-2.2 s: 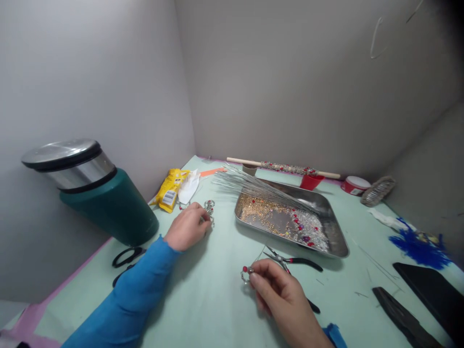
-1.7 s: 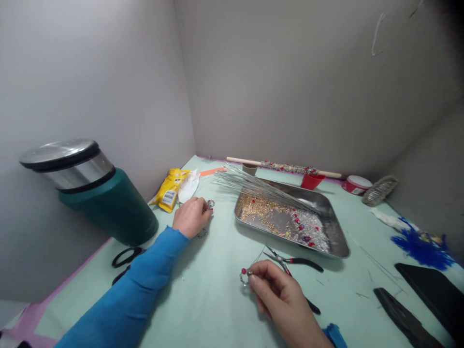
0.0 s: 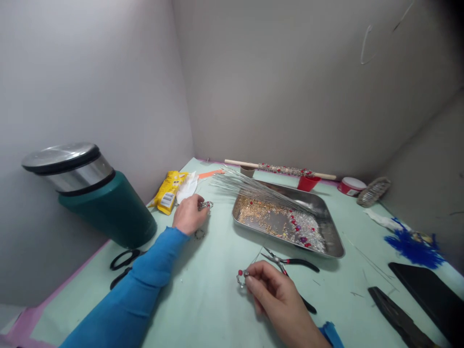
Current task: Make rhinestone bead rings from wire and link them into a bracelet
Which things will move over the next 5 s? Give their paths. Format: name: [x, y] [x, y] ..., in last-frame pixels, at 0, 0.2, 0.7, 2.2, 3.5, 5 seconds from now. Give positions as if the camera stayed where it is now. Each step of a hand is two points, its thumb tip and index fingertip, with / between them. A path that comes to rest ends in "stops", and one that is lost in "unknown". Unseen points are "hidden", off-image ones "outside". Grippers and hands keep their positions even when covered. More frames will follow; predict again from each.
wire ring with red rhinestone: [241, 277] [241, 279] [242, 279] [241, 279] [241, 280] [253, 264]
silver beaded wire ring: [199, 233] [199, 233] [199, 233] [199, 233] [199, 218] hidden
left hand: [207, 207]/[204, 203] [209, 204]/[203, 200] [207, 209]/[203, 204] [189, 226]/[194, 226] [197, 215]/[198, 213] [249, 246]/[247, 247]
right hand: [246, 275]/[246, 282] [247, 276]/[247, 282] [246, 277]/[246, 282] [247, 276]/[247, 284] [247, 276]/[246, 282] [258, 264]/[256, 268]

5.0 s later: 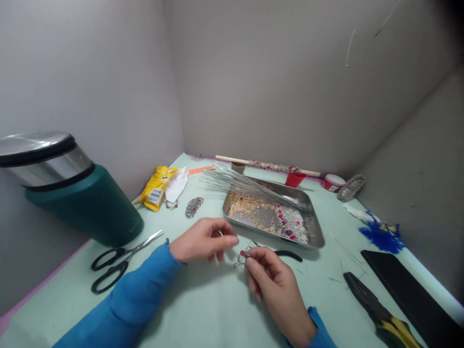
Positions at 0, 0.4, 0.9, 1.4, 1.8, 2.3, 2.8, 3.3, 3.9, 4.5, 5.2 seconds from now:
wire ring with red rhinestone: [242, 257] [251, 249] [251, 247] [253, 248] [254, 253] [251, 243] [252, 244] [254, 249] [245, 233] [244, 234] [235, 231]
small black and red pliers: [279, 253] [279, 253] [279, 253] [279, 253] [279, 253] [279, 253] [279, 253] [279, 253] [279, 253] [269, 256] [271, 260]
left hand: [238, 240]/[236, 241] [254, 253]/[248, 257] [253, 250]/[248, 256] [255, 252]/[250, 254] [261, 259]/[251, 263] [251, 243]/[250, 252] [253, 242]/[250, 253] [255, 247]/[253, 263] [246, 234]/[243, 238] [245, 236]/[246, 237] [240, 233]/[239, 234]
right hand: [247, 256]/[245, 261] [260, 246]/[250, 253] [259, 250]/[253, 251] [255, 250]/[254, 256] [253, 254]/[257, 265] [263, 245]/[252, 246] [258, 248]/[254, 250] [257, 253]/[257, 259] [273, 240]/[269, 242] [277, 262]/[275, 266] [276, 244]/[262, 247]

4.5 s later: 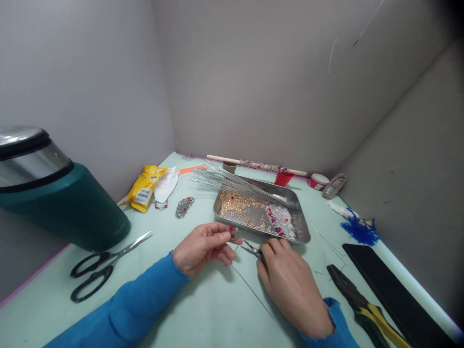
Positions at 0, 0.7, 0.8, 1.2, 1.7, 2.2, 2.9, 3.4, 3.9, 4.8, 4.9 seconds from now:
wire ring with red rhinestone: [234, 233] [225, 230] [225, 229] [229, 233] [231, 236] [231, 237] [232, 236] [234, 237] [232, 233] [238, 238] [239, 238]
small black and red pliers: [257, 253] [258, 257] [256, 259] [246, 258] [248, 259] [246, 258] [245, 256] [245, 256] [245, 254] [248, 260] [248, 262]
left hand: [235, 234]/[236, 236] [230, 231]/[229, 232] [230, 232]/[229, 233] [231, 235]/[232, 237] [232, 238]/[229, 242] [233, 239]/[227, 245] [233, 237]/[231, 245] [235, 238]/[232, 249] [233, 236]/[234, 238] [239, 241]/[238, 236] [238, 242]/[238, 236]
right hand: [266, 259]/[264, 262] [264, 241]/[250, 245] [259, 247]/[248, 253] [243, 260]/[242, 266] [244, 259]/[240, 264] [245, 260]/[240, 264] [244, 260]/[241, 268] [244, 259]/[241, 266] [246, 257]/[242, 265] [245, 251]/[240, 269] [245, 252]/[238, 266]

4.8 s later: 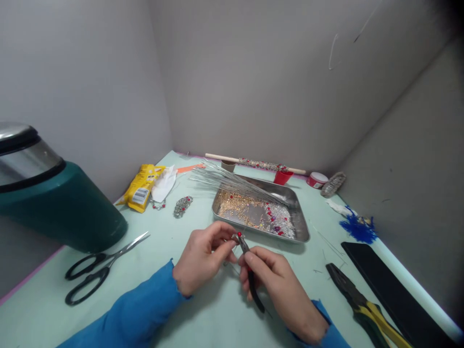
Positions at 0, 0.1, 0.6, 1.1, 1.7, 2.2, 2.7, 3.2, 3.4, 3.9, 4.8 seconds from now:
wire ring with red rhinestone: [237, 238] [238, 238] [245, 241] [248, 240] [245, 243] [239, 246] [241, 246] [242, 247] [244, 249] [258, 244] [249, 261]
small black and red pliers: [248, 261] [247, 263] [244, 264] [245, 265] [245, 264] [243, 271] [242, 268] [247, 264] [249, 265] [260, 263] [250, 274]
left hand: [238, 241]/[238, 236] [238, 242]/[238, 236] [238, 242]/[237, 238] [253, 285]/[242, 267] [243, 255]/[240, 240] [243, 253]/[245, 240] [245, 251]/[242, 240] [245, 254]/[242, 241] [247, 256]/[243, 243] [250, 280]/[246, 264] [250, 263]/[252, 242]
right hand: [245, 251]/[240, 270] [245, 252]/[238, 267] [242, 256]/[233, 265] [245, 254]/[246, 277] [244, 256]/[251, 279] [234, 279]/[225, 279] [238, 263]/[238, 280] [244, 262]/[240, 271] [246, 264]/[242, 274] [250, 262]/[248, 277] [242, 269]/[236, 283]

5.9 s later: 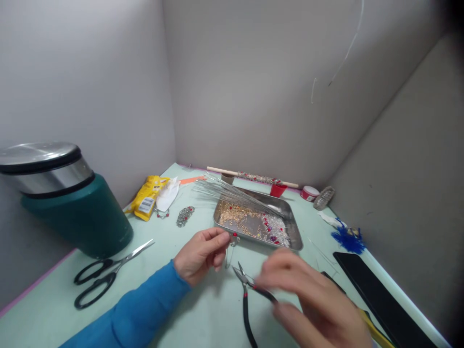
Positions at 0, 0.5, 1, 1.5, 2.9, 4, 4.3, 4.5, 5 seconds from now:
wire ring with red rhinestone: [234, 239] [232, 234] [233, 235] [238, 247] [247, 238] [229, 246] [227, 257] stops
left hand: [232, 234]/[232, 243] [230, 233]/[233, 240] [231, 235]/[234, 242] [239, 247]/[235, 252] [220, 222]/[238, 221] [205, 214]/[241, 219] [206, 216]/[245, 222] [203, 214]/[243, 219] [201, 214]/[243, 220]

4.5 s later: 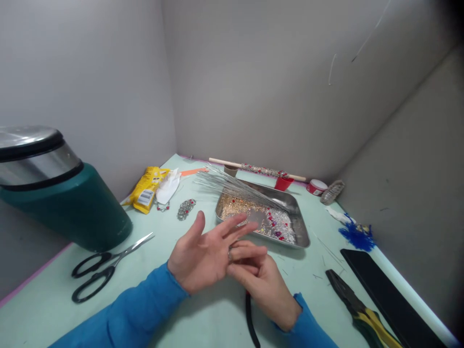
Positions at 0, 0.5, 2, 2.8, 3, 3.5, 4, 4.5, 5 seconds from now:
wire ring with red rhinestone: [231, 255] [231, 255] [249, 245] [235, 251] [236, 251] [231, 256] [235, 255] [238, 260] [245, 248]
left hand: [204, 209]/[248, 216] [202, 208]/[248, 217] [201, 208]/[251, 219] [205, 209]/[251, 219] [204, 208]/[251, 220] [205, 211]/[255, 225] [206, 210]/[255, 224] [204, 215]/[258, 232] [244, 243]/[241, 244]
right hand: [229, 267]/[228, 256] [229, 266]/[230, 263] [241, 254]/[239, 241] [232, 259]/[229, 254] [234, 259]/[229, 249] [231, 267]/[227, 249] [232, 265]/[230, 252] [234, 266]/[236, 253] [247, 252]/[237, 233]

